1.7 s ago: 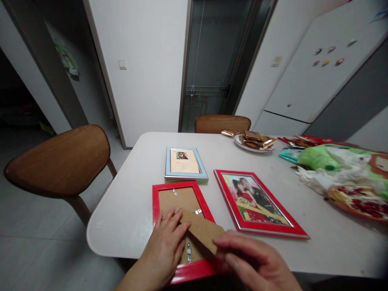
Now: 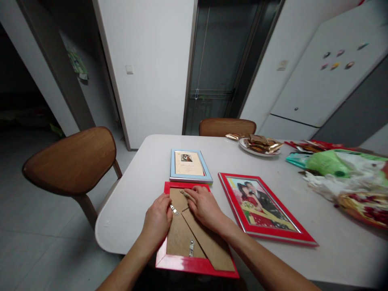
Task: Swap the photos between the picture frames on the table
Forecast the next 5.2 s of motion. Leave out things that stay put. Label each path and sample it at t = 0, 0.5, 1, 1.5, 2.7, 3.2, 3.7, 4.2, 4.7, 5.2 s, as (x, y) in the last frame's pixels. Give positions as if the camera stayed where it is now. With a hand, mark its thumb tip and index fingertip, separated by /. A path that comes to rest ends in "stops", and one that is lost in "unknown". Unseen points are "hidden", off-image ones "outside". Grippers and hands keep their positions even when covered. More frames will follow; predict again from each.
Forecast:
red picture frame: (192, 225) (191, 225) (193, 225) (197, 225) stops
brown backing board with wide stand: (190, 223) (190, 224) (192, 223) (144, 216) (131, 219) stops
purple wedding photo with cream insert: hidden hidden hidden (193, 221) (160, 211) (163, 218) (160, 216) (189, 212) (201, 219) (198, 220)
left hand: (169, 207)/(176, 201) (169, 207)/(176, 201) (171, 206)/(176, 198) (136, 203)/(137, 196) (147, 226)/(141, 203) (142, 237)/(143, 220) (163, 245)/(172, 216) (173, 219)/(167, 202) (184, 256)/(187, 228) (174, 258)/(177, 230)
right hand: (191, 201)/(184, 193) (190, 243)/(186, 239) (198, 227)/(191, 209) (209, 213)/(209, 201) (219, 207)/(219, 191) (215, 209)/(212, 198) (177, 206)/(179, 183) (205, 205)/(199, 191) (215, 207)/(205, 191) (210, 205)/(211, 200)

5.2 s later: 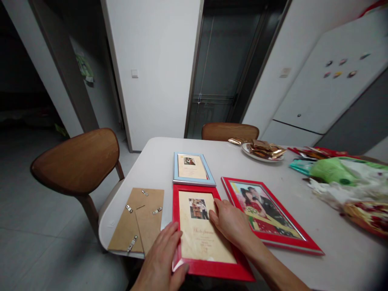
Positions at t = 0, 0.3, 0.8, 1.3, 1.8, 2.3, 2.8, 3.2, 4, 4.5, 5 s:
brown backing board with wide stand: (139, 217) (140, 219) (158, 220) (202, 223) (203, 222) (203, 222) (202, 221) (203, 222) (202, 222) stops
left hand: (177, 262)/(181, 233) (130, 252)/(135, 224) (146, 252)/(148, 228) (193, 255)/(197, 236) (196, 258)/(195, 241) (199, 281)/(192, 240) (198, 277)/(193, 244) (198, 278)/(193, 255) (197, 282)/(193, 253) (196, 281)/(192, 253) (194, 279)/(193, 249)
right hand: (214, 209)/(215, 205) (167, 236)/(166, 219) (175, 252)/(165, 225) (224, 252)/(213, 230) (220, 251)/(213, 235) (216, 219)/(213, 215) (213, 246)/(202, 237) (210, 264)/(198, 252) (185, 216)/(180, 215) (183, 211)/(182, 215) (193, 190)/(194, 191)

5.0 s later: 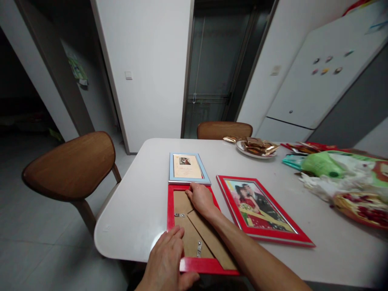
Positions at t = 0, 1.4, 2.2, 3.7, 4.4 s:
red picture frame: (195, 224) (286, 198) (264, 198) (261, 203) (261, 203)
purple wedding photo with cream insert: hidden (288, 197) (264, 196) (261, 202) (261, 202)
light blue picture frame: (188, 167) (188, 167) (188, 167) (183, 221) (186, 223)
left hand: (189, 278)/(188, 248) (286, 234)/(273, 227) (255, 239)/(243, 211) (164, 221)/(163, 206) (164, 228)/(162, 207)
right hand: (188, 189)/(189, 191) (295, 195)/(288, 184) (278, 196)/(270, 190) (166, 275)/(154, 245) (204, 214)/(198, 211)

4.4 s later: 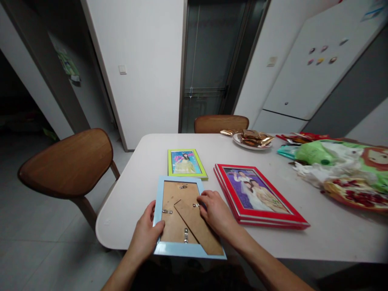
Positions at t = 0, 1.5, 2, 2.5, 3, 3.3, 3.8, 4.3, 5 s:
light blue picture frame: (186, 214) (186, 216) (191, 217) (193, 217) (191, 217) (191, 216) (186, 214) stops
brown backing board with tie-shaped stand: (184, 212) (186, 212) (191, 216) (191, 214) (190, 213) (191, 206) (186, 205) (185, 206) (185, 208)
left hand: (164, 219)/(161, 199) (163, 222)/(158, 203) (165, 227)/(167, 205) (166, 226)/(166, 203) (167, 224)/(169, 205) (171, 217)/(172, 209) (169, 210)/(170, 215) (167, 209)/(170, 207) (167, 211)/(169, 211)
right hand: (202, 205)/(196, 202) (167, 210)/(168, 208) (172, 212)/(172, 211) (181, 208)/(181, 205) (192, 220)/(187, 208) (194, 218)/(188, 203) (199, 230)/(193, 206) (193, 236)/(187, 207) (188, 237)/(185, 208)

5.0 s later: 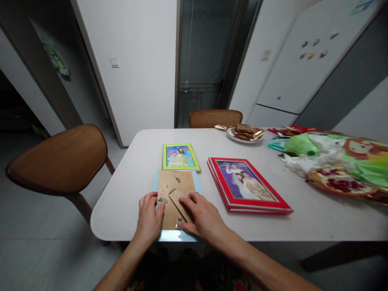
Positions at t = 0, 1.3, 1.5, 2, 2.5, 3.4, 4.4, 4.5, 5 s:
light blue picture frame: (178, 205) (183, 204) (187, 202) (187, 199) (184, 205) (180, 205) stops
brown backing board with tie-shaped stand: (176, 199) (125, 201) (119, 200) stops
pink portrait photo with cream insert: hidden (183, 203) (187, 200) (169, 184) (150, 207) (178, 196) (183, 200) stops
left hand: (161, 203)/(163, 204) (113, 199)/(108, 192) (144, 204)/(143, 192) (168, 205)/(170, 182) (135, 216)/(132, 202) (162, 209)/(156, 195) (176, 235)/(175, 216) (177, 235)/(176, 220) (179, 234)/(178, 222)
right hand: (181, 227)/(178, 200) (201, 195)/(201, 179) (203, 191)/(204, 176) (196, 187)/(202, 171) (200, 195)/(198, 183) (189, 191)/(187, 184) (193, 195)/(186, 182) (193, 194)/(188, 181) (190, 196)/(192, 190)

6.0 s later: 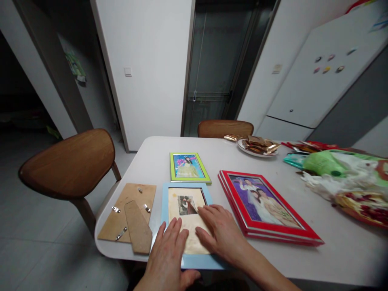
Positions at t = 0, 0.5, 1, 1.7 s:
left hand: (192, 277)/(189, 234) (191, 274)/(193, 248) (189, 274)/(190, 256) (122, 255)/(120, 229)
right hand: (201, 229)/(198, 213) (208, 239)/(207, 232) (219, 243)/(206, 227) (137, 241)/(136, 216)

